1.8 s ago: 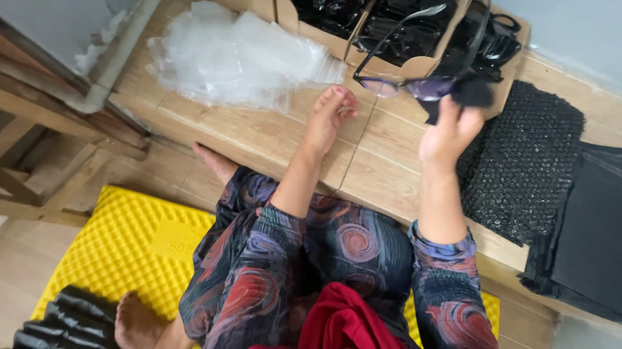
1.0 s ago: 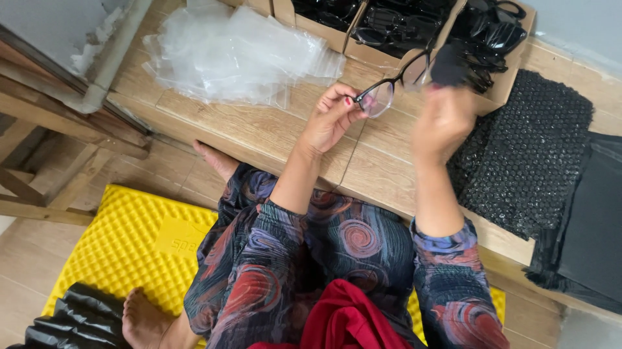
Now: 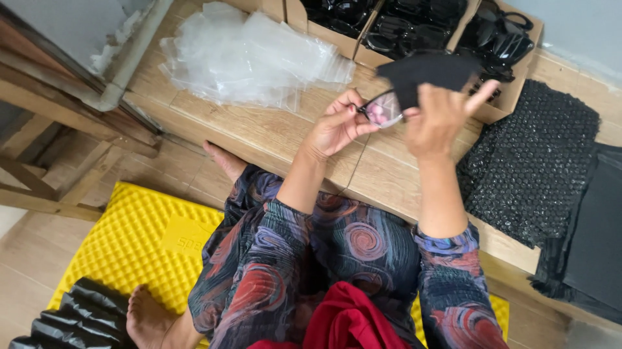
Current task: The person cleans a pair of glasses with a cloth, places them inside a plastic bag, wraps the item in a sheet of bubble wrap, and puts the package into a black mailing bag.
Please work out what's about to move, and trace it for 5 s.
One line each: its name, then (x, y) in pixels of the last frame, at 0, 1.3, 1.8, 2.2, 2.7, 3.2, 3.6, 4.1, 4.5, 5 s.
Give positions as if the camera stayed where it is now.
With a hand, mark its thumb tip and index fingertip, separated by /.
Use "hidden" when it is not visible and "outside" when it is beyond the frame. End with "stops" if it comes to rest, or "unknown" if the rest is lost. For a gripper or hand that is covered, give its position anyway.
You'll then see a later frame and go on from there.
black-framed glasses: (400, 101) (393, 106) (388, 113) (389, 92) (382, 105) (361, 103) (352, 98) (343, 90) (363, 101) (373, 90)
black cleaning cloth: (428, 78) (419, 94) (404, 105) (411, 100) (399, 107) (391, 108) (393, 105) (383, 113) (390, 136) (399, 125)
left hand: (354, 105)/(360, 104) (363, 101)/(369, 79) (369, 108)/(376, 104) (334, 86)/(341, 66) (367, 106)/(366, 84) (364, 115)/(363, 111) (353, 96)/(357, 93) (338, 85)/(339, 79) (357, 92)/(356, 82) (297, 100)/(285, 100)
right hand: (402, 116)/(414, 90) (417, 105)/(424, 95) (404, 122)/(412, 115) (415, 103)/(425, 97) (420, 93)/(407, 100) (342, 133)/(345, 92) (343, 145)/(352, 92) (441, 92)/(424, 76) (393, 116)/(392, 99) (409, 100)/(407, 89)

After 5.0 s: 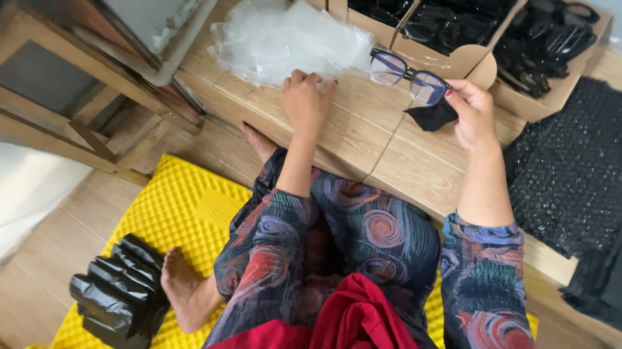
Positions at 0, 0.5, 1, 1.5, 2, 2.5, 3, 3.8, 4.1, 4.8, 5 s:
black-framed glasses: (408, 78) (437, 56) (449, 53) (461, 48) (457, 50) (462, 48) (475, 46) (471, 49) (476, 48) (479, 48) (481, 44)
black cleaning cloth: (431, 115) (450, 103) (459, 101) (466, 99) (463, 99) (466, 97) (475, 98) (473, 99) (477, 99) (479, 99) (481, 96)
clear plastic bag: hidden hidden (341, 41) (369, 9) (338, 51) (341, 31) (363, 58) (410, 99) (398, 118) (407, 117) (409, 112)
left hand: (331, 84)/(320, 84) (336, 82)/(324, 82) (306, 20)/(308, 24) outside (328, 66)/(325, 67) (349, 40)/(351, 31) (362, 58)/(370, 58) (394, 80)/(392, 79) (390, 97)/(401, 92) (383, 91)/(390, 92) (376, 92)/(396, 84)
right hand: (445, 90)/(443, 79) (473, 77)/(470, 70) (483, 77)/(482, 76) (492, 78)/(491, 77) (490, 78)/(487, 73) (495, 76)/(490, 74) (507, 76)/(501, 73) (503, 77)/(496, 70) (508, 76)/(501, 69) (510, 77)/(505, 71) (512, 76)/(510, 74)

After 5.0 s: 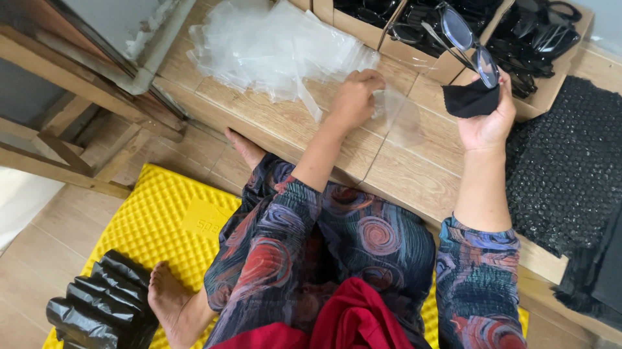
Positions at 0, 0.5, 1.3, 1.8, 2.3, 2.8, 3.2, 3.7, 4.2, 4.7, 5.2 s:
black-framed glasses: (468, 47) (486, 46) (458, 50) (479, 54) (436, 84) (421, 73) (416, 75) (417, 77) (415, 86) (430, 67) (420, 66)
black cleaning cloth: (470, 100) (481, 101) (464, 102) (472, 107) (452, 120) (443, 115) (438, 116) (441, 115) (444, 120) (445, 110) (438, 111)
clear plastic bag: (398, 116) outside (409, 69) (392, 48) (356, 34) (353, 51) (356, 48) (351, 55) (352, 60) (363, 53) (348, 61)
left hand: (365, 97)/(384, 88) (373, 12)/outside (405, 95)/(400, 53) (391, 76)/(383, 32) (363, 60)/(327, 40) (359, 50)/(352, 51) (368, 57)/(353, 44) (362, 54)/(357, 45) (359, 50)/(356, 47) (371, 60)/(377, 38) (363, 53)/(362, 43)
right hand: (501, 79)/(499, 77) (514, 83)/(510, 74) (492, 80)/(490, 71) (506, 84)/(504, 78) (473, 96)/(472, 89) (460, 93)/(460, 84) (456, 94)/(455, 85) (458, 93)/(455, 86) (459, 95)/(457, 91) (465, 89)/(466, 81) (455, 90)/(456, 81)

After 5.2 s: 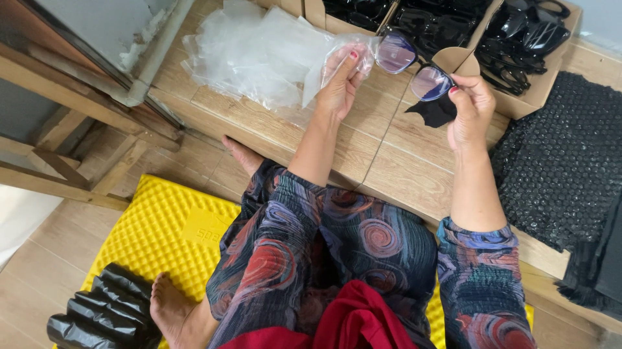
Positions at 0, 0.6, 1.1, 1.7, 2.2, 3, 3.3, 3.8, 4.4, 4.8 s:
black-framed glasses: (414, 67) (398, 76) (403, 78) (417, 71) (423, 70) (399, 78) (389, 80) (392, 76) (380, 69) (378, 66)
black cleaning cloth: (434, 111) (424, 119) (431, 119) (436, 112) (438, 112) (426, 118) (416, 121) (415, 118) (401, 119) (407, 123)
clear plastic bag: (342, 64) (338, 60) (347, 60) (358, 58) (362, 59) (362, 62) (367, 63) (366, 54) (371, 58) (376, 62)
left hand: (357, 56)/(356, 45) (354, 57)/(344, 33) (362, 60)/(359, 42) (375, 67)/(375, 53) (375, 70)/(371, 59) (377, 69)/(372, 54) (384, 77)/(379, 59) (365, 61)/(360, 39) (387, 78)/(388, 53) (396, 89)/(395, 73)
right hand: (450, 89)/(451, 81) (437, 95)/(436, 87) (445, 91)/(444, 85) (457, 87)/(455, 76) (451, 81)/(460, 73) (434, 94)/(439, 84) (423, 101)/(428, 90) (425, 95)/(430, 87) (404, 101)/(418, 91) (403, 98)/(416, 78)

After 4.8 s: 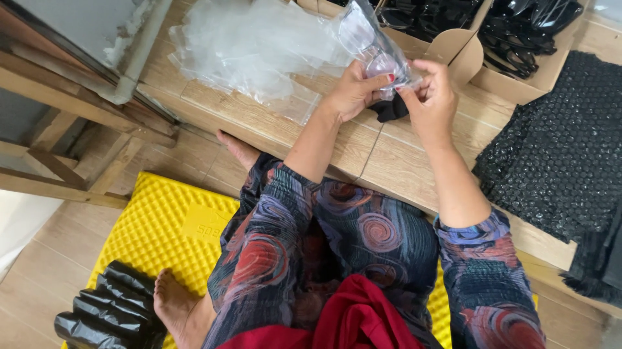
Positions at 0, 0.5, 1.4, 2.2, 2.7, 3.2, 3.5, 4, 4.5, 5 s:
black-framed glasses: (374, 53) (348, 45) (356, 56) (399, 82) (424, 85) (409, 107) (407, 120) (493, 167) (524, 193) (524, 193)
black cleaning cloth: (391, 109) (391, 109) (391, 109) (391, 109) (391, 109) (422, 122) (544, 144) outside stops
clear plastic bag: (372, 48) (350, 46) (360, 58) (401, 78) (425, 80) (413, 108) (410, 122) (496, 167) (530, 195) (530, 195)
black bubble wrap sheet: (570, 142) (570, 142) (570, 142) (570, 142) (570, 142) (570, 142) (570, 142) (570, 142) (555, 154) (415, 139)
left hand: (393, 78)/(392, 60) (369, 56)/(356, 43) (382, 66)/(381, 39) (364, 47)/(375, 58) (352, 50)/(359, 55) (336, 79)/(323, 76) (345, 88)/(329, 79) (406, 115)/(396, 105) (452, 129)/(429, 94) (385, 124)/(381, 77)
right hand: (401, 87)/(415, 66) (428, 75)/(432, 68) (417, 73)/(414, 65) (485, 60)/(475, 66) (480, 64)/(471, 68) (423, 128)/(426, 117) (581, 145)/(581, 142) (534, 188)/(535, 177) (620, 178)/(608, 175) (380, 194)/(384, 192)

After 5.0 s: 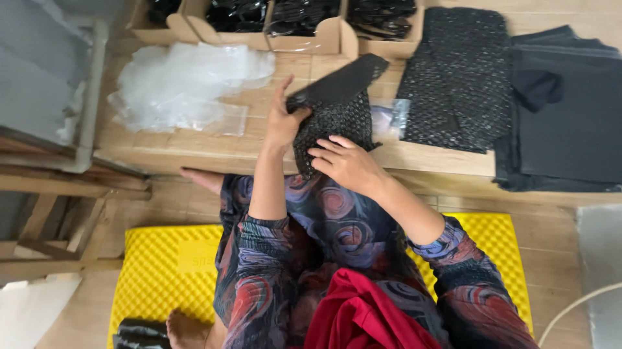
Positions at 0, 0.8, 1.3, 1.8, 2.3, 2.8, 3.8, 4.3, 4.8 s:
black-framed glasses: (383, 119) (345, 98) (239, 137) (241, 143) (222, 147) (223, 161) (206, 155) (227, 159) (265, 146)
clear plastic bag: (388, 119) (342, 97) (237, 134) (241, 142) (222, 145) (225, 157) (208, 151) (228, 157) (265, 144)
black bubble wrap sheet: (335, 114) (294, 97) (276, 110) stops
left hand: (306, 111)/(288, 74) (265, 67)/(257, 60) (233, 150)/(234, 142) (258, 154)/(256, 141) (242, 135)/(222, 120) (241, 137)/(257, 129) (229, 139)/(253, 134) (225, 140)/(235, 126) (234, 171)/(238, 155)
right hand: (314, 165)/(317, 163) (396, 97)/(396, 91) (301, 122)/(298, 117) (327, 121)/(326, 107) (292, 101)/(297, 100) (309, 97)/(316, 90) (315, 101)/(318, 93) (320, 124)/(326, 106) (324, 118)/(331, 104)

